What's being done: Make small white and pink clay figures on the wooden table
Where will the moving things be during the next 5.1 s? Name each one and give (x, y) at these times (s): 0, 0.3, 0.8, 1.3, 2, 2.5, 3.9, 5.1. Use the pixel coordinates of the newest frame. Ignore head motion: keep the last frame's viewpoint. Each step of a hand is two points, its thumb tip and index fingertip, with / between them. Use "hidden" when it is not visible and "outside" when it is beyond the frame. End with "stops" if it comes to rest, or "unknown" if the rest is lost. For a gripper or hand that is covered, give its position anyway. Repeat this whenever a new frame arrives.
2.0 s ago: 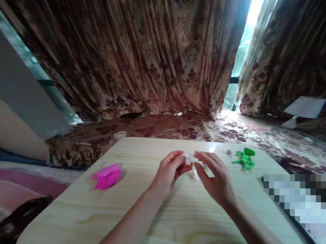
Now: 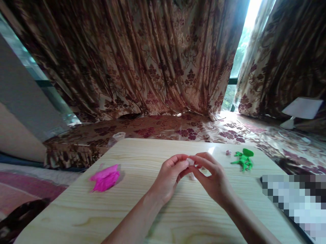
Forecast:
small white clay piece: (191, 162) (189, 164) (185, 166) hidden hidden hidden (173, 166) (178, 166)
small white clay piece: (193, 176) (193, 176) (193, 176) (193, 176) (198, 165) (205, 172) hidden hidden
left hand: (189, 163)/(190, 160) (187, 161)/(187, 160) (185, 158)/(190, 163) (177, 157)/(178, 154) (173, 151)/(171, 166) (173, 152)/(171, 169) (175, 153)/(178, 165) (181, 163)/(184, 157)
right hand: (193, 168)/(188, 158) (195, 164)/(189, 162) (190, 170)/(185, 164) (201, 161)/(195, 157) (199, 163)/(194, 161) (198, 162)/(193, 159) (196, 162)/(199, 174) (197, 165)/(195, 164)

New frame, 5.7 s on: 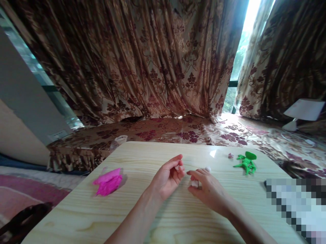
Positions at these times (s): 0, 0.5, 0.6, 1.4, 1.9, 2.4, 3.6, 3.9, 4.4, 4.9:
small white clay piece: (195, 183) (194, 184) (194, 184) (194, 184) (196, 164) (197, 163) (192, 163) stops
left hand: (180, 161)/(181, 156) (182, 164)/(184, 160) (184, 167)/(185, 158) (171, 155)/(170, 169) (186, 163)/(189, 160) (199, 162)/(200, 164) (190, 165)/(194, 163) (191, 166)/(195, 162) (193, 167)/(195, 164) (190, 164)/(191, 163)
right hand: (192, 187)/(186, 176) (206, 165)/(200, 162) (202, 169)/(197, 169) (200, 175)/(193, 173) (199, 165)/(195, 163) (201, 162)/(197, 162) (199, 169)/(194, 160) (198, 169)/(192, 164) (198, 167)/(194, 168) (198, 170)/(192, 163)

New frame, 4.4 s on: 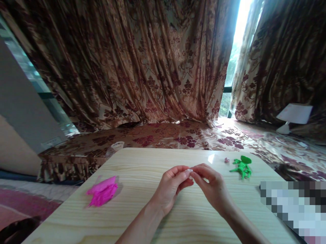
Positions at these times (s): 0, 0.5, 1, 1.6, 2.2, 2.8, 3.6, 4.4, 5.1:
left hand: (188, 173)/(190, 171) (186, 170)/(187, 169) (187, 172)/(187, 165) (189, 172)/(190, 170) (185, 170)/(186, 164) (190, 173)/(189, 170) (190, 174)/(190, 173) (188, 170)/(189, 167) (185, 172)/(186, 165)

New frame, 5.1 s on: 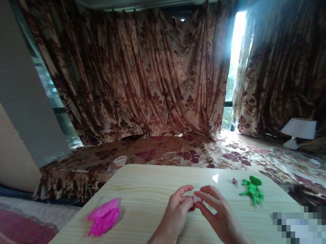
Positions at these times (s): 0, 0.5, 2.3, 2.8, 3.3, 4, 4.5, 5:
left hand: (194, 197)/(194, 187) (195, 192)/(203, 196) (196, 196)/(206, 194) unknown
right hand: (200, 204)/(194, 196) (204, 199)/(202, 193) (187, 216)/(185, 186) (171, 229)/(168, 195) (172, 227)/(168, 193) (177, 200)/(177, 175) (206, 188)/(201, 175) (216, 196)/(210, 190)

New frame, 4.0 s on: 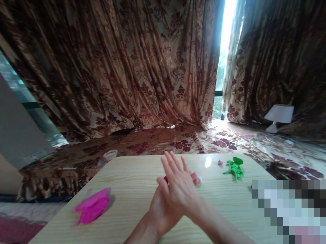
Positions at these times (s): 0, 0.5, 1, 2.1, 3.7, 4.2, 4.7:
small white clay piece: (171, 187) (171, 187) (171, 187) (180, 182) hidden hidden hidden
small white clay piece: hidden (181, 183) hidden (162, 185) stops
left hand: (172, 173)/(188, 167) (179, 180)/(185, 170) (168, 170)/(168, 173) (167, 185)/(170, 179) (175, 176)/(192, 171) unknown
right hand: (161, 183)/(161, 161) (190, 171)/(186, 160) (201, 177)/(196, 173) (185, 180)/(179, 178) (176, 187)/(175, 165) (158, 194)/(156, 167) (151, 205)/(150, 175)

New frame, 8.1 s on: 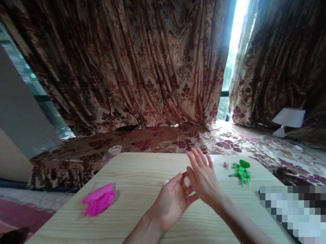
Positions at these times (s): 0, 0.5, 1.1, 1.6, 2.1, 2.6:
small white clay piece: (187, 181) (182, 183) (185, 181) (190, 182) (196, 176) (190, 181)
left hand: (183, 176)/(192, 173) (185, 182)/(186, 174) (185, 181)/(190, 174) (184, 176)/(191, 178) (187, 181)/(188, 181) (188, 176)/(192, 184)
right hand: (190, 167)/(186, 153) (203, 176)/(199, 167) (192, 188)/(188, 176) (193, 187)/(188, 179) (200, 182)/(196, 173) (194, 185)/(189, 176)

